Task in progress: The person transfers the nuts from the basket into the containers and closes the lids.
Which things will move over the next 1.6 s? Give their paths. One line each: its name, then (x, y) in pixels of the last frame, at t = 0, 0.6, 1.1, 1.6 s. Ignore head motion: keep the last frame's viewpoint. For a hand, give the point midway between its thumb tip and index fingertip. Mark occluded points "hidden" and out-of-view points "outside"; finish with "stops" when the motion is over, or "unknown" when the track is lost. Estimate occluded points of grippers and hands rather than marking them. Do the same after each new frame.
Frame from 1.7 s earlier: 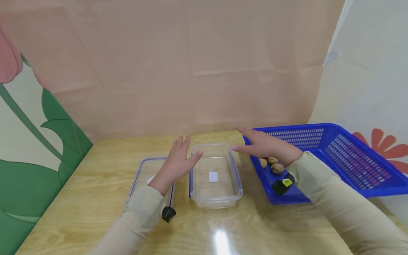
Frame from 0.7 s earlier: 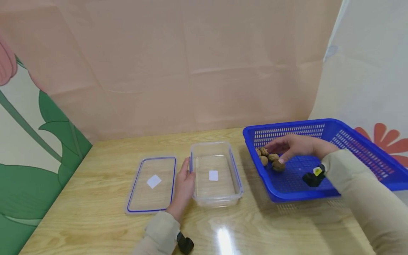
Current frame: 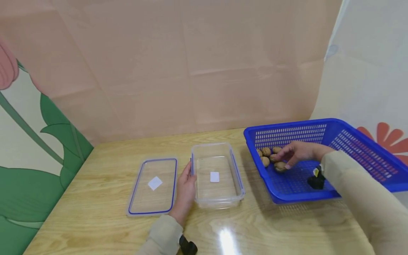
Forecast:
large brown walnut: (280, 166) (280, 167) (278, 162) (273, 148)
right hand: (289, 164) (286, 168) (285, 162) (279, 147)

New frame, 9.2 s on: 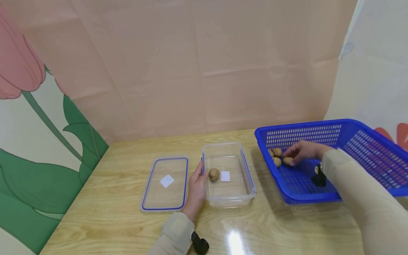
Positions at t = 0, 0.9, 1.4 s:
oval tan walnut: (288, 161) (281, 143) (268, 137)
right hand: (295, 162) (287, 142) (275, 136)

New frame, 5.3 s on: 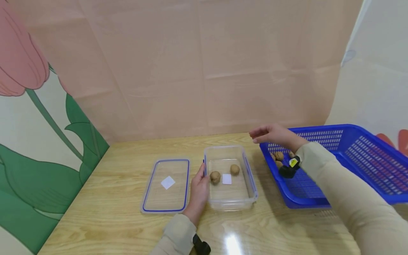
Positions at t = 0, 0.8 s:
right hand: (259, 138) (282, 139)

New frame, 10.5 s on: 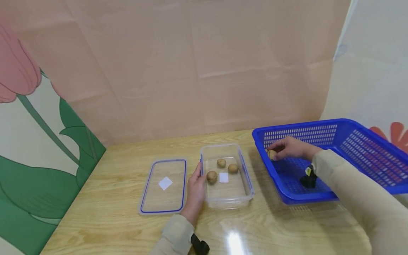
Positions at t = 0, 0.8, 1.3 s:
round tan walnut: (272, 154) (267, 137) (256, 132)
right hand: (278, 155) (273, 136) (263, 133)

